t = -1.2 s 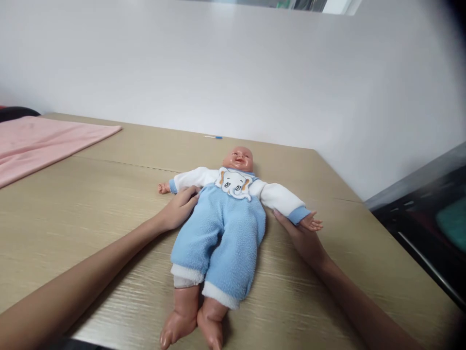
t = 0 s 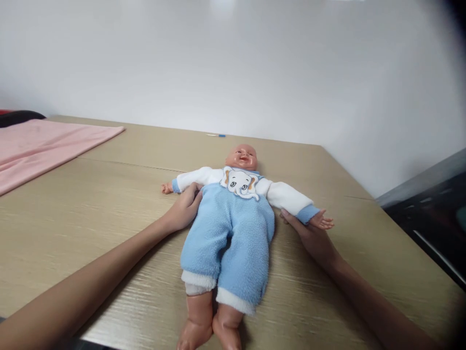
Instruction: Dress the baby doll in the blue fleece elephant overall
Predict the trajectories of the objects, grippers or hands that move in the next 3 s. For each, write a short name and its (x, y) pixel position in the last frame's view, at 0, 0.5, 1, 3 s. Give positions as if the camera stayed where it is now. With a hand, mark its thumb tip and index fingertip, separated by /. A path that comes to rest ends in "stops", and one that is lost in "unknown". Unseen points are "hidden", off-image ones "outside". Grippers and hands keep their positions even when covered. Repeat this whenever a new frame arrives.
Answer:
left hand: (204, 190)/(204, 195) (206, 190)/(205, 193) (195, 186)/(195, 182) (209, 189)/(200, 196)
right hand: (280, 212)/(279, 208) (279, 212)/(278, 207) (283, 214)/(283, 209) (277, 213)/(280, 195)

